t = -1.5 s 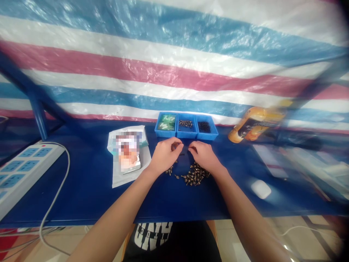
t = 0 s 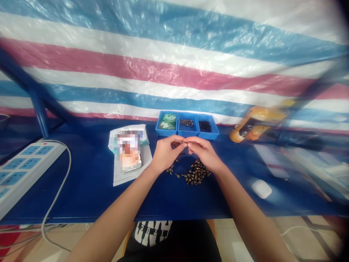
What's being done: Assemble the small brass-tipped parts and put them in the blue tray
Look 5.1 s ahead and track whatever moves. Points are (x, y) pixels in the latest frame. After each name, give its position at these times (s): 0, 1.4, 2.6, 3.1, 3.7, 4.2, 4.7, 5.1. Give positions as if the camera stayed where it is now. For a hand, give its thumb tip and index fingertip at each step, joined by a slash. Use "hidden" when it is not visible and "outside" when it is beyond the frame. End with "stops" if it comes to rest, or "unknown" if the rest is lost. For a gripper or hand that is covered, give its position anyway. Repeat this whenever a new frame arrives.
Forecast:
left hand: (186, 144)/(187, 142) (180, 138)/(180, 143) (185, 144)/(186, 147) (188, 145)/(189, 149) (185, 139)/(185, 146) (181, 137)/(180, 142) stops
right hand: (189, 144)/(184, 141) (194, 140)/(192, 139) (189, 150)/(188, 148) (188, 148)/(186, 144) (190, 144)/(191, 151) (195, 152)/(194, 152) (198, 163)/(195, 164) (195, 161)/(195, 161)

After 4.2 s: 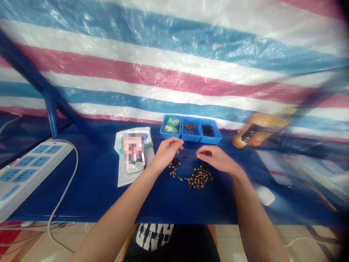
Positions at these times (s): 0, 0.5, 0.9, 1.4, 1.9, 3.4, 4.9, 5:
small brass-tipped part: hidden (197, 167) (196, 164) (192, 156) (192, 153) (190, 150) stops
left hand: (185, 141)/(184, 146) (186, 143)/(186, 147) (185, 142)/(185, 147) (185, 143)/(185, 147) (187, 144)/(186, 148) (191, 148)/(190, 152) stops
right hand: (198, 156)/(197, 156) (201, 167)/(198, 168) (198, 165)/(197, 165) (194, 157)/(192, 159) (193, 154)/(191, 154) (190, 151)/(189, 150) stops

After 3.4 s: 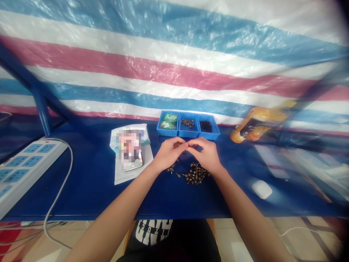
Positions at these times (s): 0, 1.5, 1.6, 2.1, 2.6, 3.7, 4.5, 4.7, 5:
right hand: (187, 147)/(186, 146) (189, 147)/(187, 147) (189, 147)/(187, 147) (189, 148)/(187, 147) (188, 147)/(186, 147) (189, 147)/(187, 149) (190, 144)/(190, 150) stops

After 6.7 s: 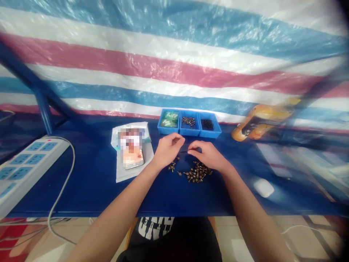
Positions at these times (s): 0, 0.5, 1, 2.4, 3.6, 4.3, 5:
small brass-tipped part: (188, 151) (190, 144) (189, 144) hidden hidden hidden hidden
small brass-tipped part: hidden hidden hidden (188, 159) (191, 148) stops
left hand: (185, 139)/(185, 143) (189, 143)/(189, 147) (189, 142)/(188, 147) (184, 137)/(183, 143) (186, 141)/(187, 144) (190, 146)/(190, 149) (190, 144)/(191, 148)
right hand: (189, 152)/(188, 152) (192, 145)/(188, 143) (191, 145)/(188, 144) (190, 160)/(190, 161) (193, 149)/(191, 148) (191, 148)/(191, 147) (188, 148)/(189, 146)

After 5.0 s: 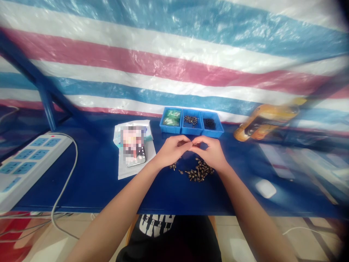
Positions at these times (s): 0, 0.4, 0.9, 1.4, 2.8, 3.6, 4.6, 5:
small brass-tipped part: hidden hidden hidden hidden (185, 159) (189, 153) (191, 140) (191, 142)
right hand: (190, 147)/(192, 145) (194, 142)/(192, 145) (197, 139)/(197, 133) (194, 163)/(194, 159) (186, 161)/(189, 160) (190, 152)/(191, 154) (193, 142)/(192, 141) (192, 143)/(190, 142)

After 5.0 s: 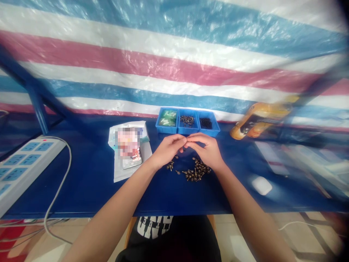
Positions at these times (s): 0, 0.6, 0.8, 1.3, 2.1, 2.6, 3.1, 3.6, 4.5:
small brass-tipped part: hidden hidden hidden (191, 159) (187, 153) (187, 153) (189, 144) stops
right hand: (187, 143)/(186, 142) (191, 138)/(195, 148) (192, 137)/(193, 131) (192, 161)/(191, 159) (187, 154)/(188, 156) (188, 153)/(188, 155) (187, 147)/(189, 142) (187, 147)/(188, 146) (189, 145)/(187, 144)

